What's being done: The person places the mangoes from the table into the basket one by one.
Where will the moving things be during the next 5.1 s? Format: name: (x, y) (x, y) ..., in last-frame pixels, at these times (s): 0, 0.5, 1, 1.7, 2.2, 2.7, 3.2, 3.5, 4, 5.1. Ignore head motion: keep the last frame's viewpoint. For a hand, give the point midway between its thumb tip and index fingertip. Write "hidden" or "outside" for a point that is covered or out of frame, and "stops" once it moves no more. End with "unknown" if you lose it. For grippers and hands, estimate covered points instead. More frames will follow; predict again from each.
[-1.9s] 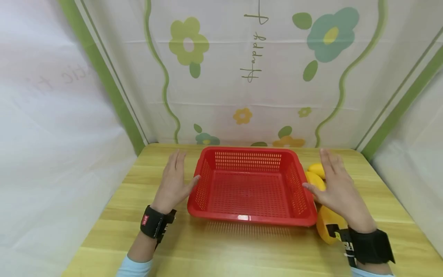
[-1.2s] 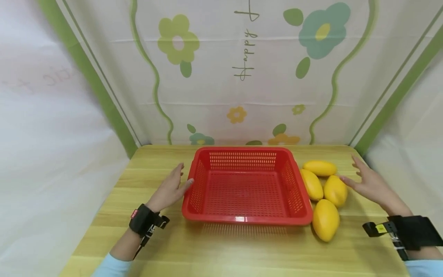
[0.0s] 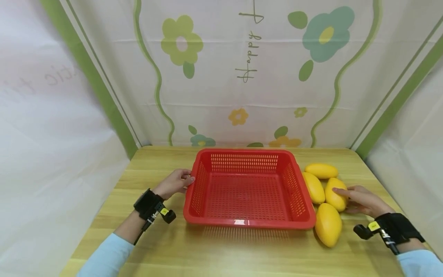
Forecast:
yellow mango: (336, 194) (342, 194) (345, 191) (340, 188) (333, 185) (324, 184) (316, 181) (311, 181) (303, 180) (281, 188)
right hand: (338, 195) (350, 191) (352, 187) (345, 182) (340, 179) (329, 177) (319, 175) (313, 174) (302, 175) (276, 185)

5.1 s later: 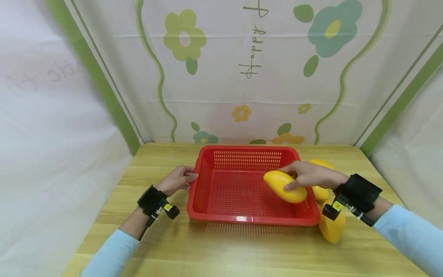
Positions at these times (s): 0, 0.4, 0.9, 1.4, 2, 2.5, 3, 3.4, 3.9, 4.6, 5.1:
yellow mango: (285, 186) (279, 192) (273, 197) (273, 203) (274, 206) stops
right hand: (280, 184) (273, 190) (268, 196) (268, 201) (269, 204) (271, 207) (269, 205) (271, 196) (277, 190) (303, 178) (324, 183)

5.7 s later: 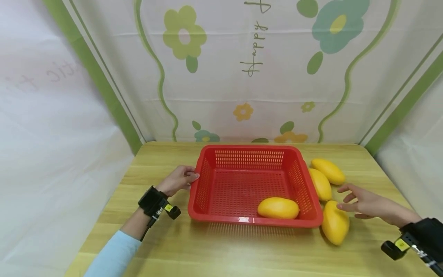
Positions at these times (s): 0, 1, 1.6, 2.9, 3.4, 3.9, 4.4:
yellow mango: (335, 222) (337, 226) (342, 224) (343, 205) (341, 201) (339, 199) (336, 195)
right hand: (342, 200) (339, 214) (341, 211) (336, 195) (335, 190) (333, 188) (330, 185)

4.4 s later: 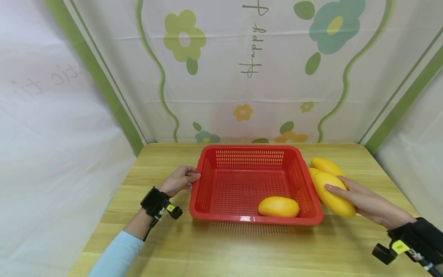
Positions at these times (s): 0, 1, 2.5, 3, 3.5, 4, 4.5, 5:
yellow mango: (334, 194) (325, 187) (293, 178) (285, 177) (279, 181) (275, 185) (277, 187) (276, 189)
right hand: (329, 183) (319, 177) (288, 173) (279, 173) (272, 176) (267, 182) (269, 186) (267, 187)

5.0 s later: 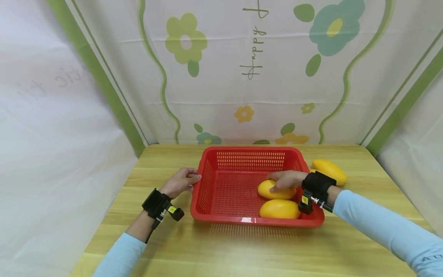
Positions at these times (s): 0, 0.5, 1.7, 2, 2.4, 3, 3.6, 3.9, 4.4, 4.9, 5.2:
yellow mango: (322, 188) (322, 188) (322, 188) (322, 188) (322, 188) (322, 188) (321, 186) (320, 185) (322, 187) (325, 182) (325, 179)
right hand: (268, 188) (269, 182) (299, 162) (309, 162) (319, 168) (323, 176) (320, 178) (317, 180) (320, 184) (326, 175) (323, 171)

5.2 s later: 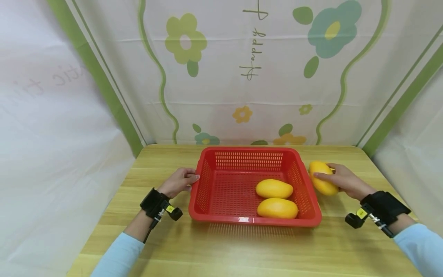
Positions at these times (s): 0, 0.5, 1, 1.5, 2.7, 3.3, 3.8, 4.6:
yellow mango: (323, 178) (321, 174) (316, 165) (301, 159) (277, 165) (272, 169) (272, 171) (273, 173)
right hand: (320, 172) (316, 169) (311, 159) (297, 152) (271, 162) (267, 165) (268, 169) (271, 167)

